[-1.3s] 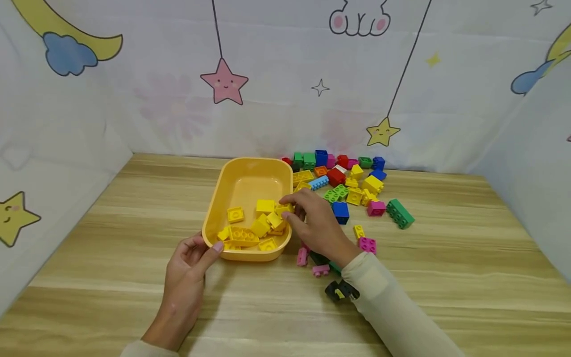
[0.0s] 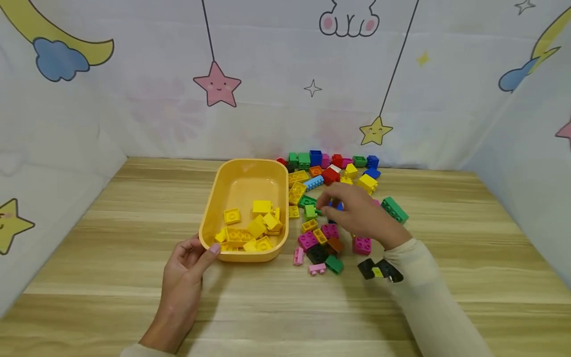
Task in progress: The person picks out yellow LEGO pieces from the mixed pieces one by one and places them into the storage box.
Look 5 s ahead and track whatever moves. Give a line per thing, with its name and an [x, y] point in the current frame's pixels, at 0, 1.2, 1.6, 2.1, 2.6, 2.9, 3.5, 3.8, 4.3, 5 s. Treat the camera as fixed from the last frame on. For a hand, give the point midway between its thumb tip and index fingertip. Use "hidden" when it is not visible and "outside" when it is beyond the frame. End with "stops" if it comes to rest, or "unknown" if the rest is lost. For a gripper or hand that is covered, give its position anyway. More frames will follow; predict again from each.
yellow rectangular brick: [310, 226] [310, 226] [310, 226] [310, 226] [310, 226] [310, 226] [310, 226] [310, 226] [306, 227] [290, 211]
right hand: [313, 211] [279, 223] [276, 224] [280, 224] [280, 225] [280, 225] [275, 223] [289, 207] [303, 225] [286, 208]

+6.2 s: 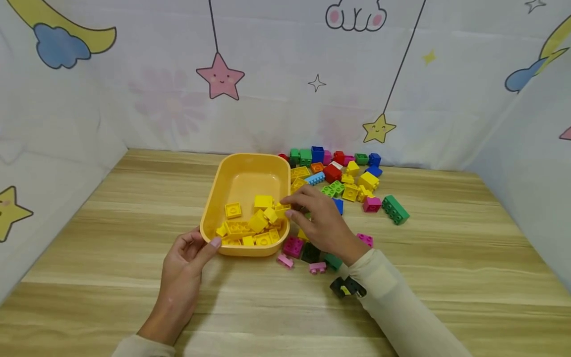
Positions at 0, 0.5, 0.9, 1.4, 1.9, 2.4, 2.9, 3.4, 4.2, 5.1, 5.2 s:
yellow rectangular brick: [302, 234] [302, 234] [304, 235] [305, 235] [302, 205] [285, 209] [281, 211] [282, 213] [285, 212] hidden hidden
right hand: [279, 208] [278, 208] [275, 211] [297, 225] [295, 210] [282, 209] [277, 210] [279, 211] [279, 210] [347, 183] [354, 188]

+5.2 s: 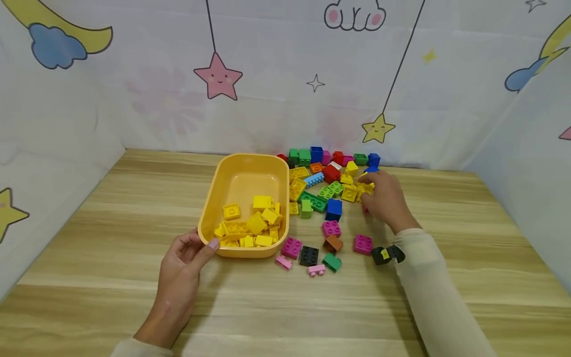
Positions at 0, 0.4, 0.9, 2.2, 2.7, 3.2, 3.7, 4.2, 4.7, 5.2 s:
yellow square brick: [362, 191] [360, 189] [356, 207] [294, 205] [284, 208] [282, 210] [282, 211] [281, 211] [275, 215] [268, 231]
right hand: [354, 188] [354, 189] [350, 203] [289, 204] [281, 216] [281, 216] [281, 215] [279, 216] [275, 219] [306, 193]

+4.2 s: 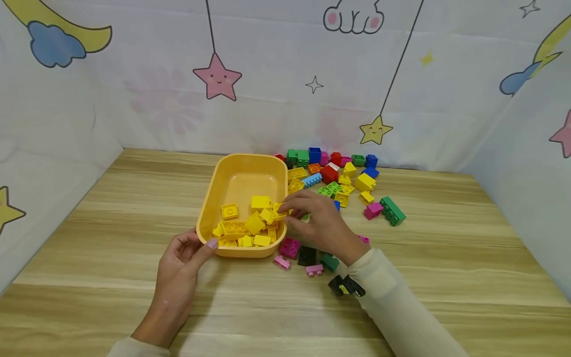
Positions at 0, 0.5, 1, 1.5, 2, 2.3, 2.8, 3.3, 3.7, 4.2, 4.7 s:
yellow square brick: [279, 211] [273, 216] [266, 232] [266, 232] [266, 232] [266, 232] [266, 232] [266, 232] [266, 232] hidden hidden
yellow square brick: [342, 199] [342, 199] [342, 203] [343, 206] [320, 190] [289, 205] [282, 211] [280, 212] [280, 211] [270, 220] [270, 220]
right hand: [277, 216] [273, 219] [304, 194] [335, 201] [314, 191] [289, 205] [280, 211] [278, 210] [277, 211] [284, 205] [359, 198]

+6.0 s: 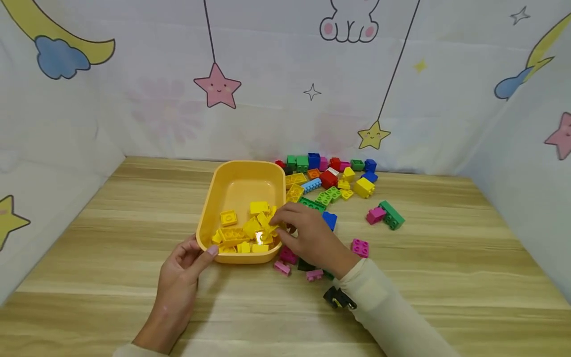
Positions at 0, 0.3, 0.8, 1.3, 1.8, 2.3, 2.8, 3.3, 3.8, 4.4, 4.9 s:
flat yellow square brick: [291, 213] [291, 213] [291, 213] [288, 214] [293, 219] [281, 211] [280, 213] [279, 212] [279, 212] [274, 213] [258, 228]
right hand: [270, 226] [269, 226] [296, 212] [286, 219] [286, 220] [275, 214] [273, 215] [273, 215] [272, 214] [271, 212] [258, 225]

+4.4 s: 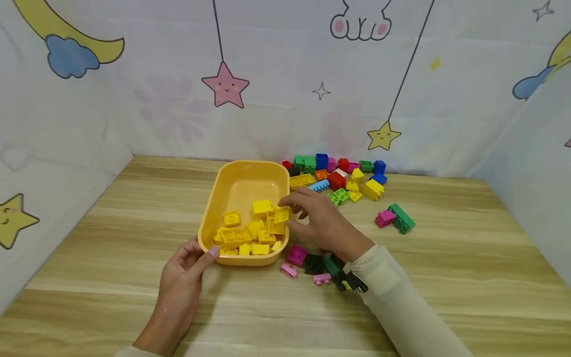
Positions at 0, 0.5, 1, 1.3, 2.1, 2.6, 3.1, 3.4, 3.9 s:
flat yellow square brick: [282, 214] [266, 229] [255, 237] stops
long yellow brick: [302, 181] [302, 181] [302, 181] [297, 183] [308, 209] [289, 206] [283, 209] stops
right hand: [278, 213] [265, 227] [292, 186] [284, 200] [302, 208] [288, 205] [282, 208] stops

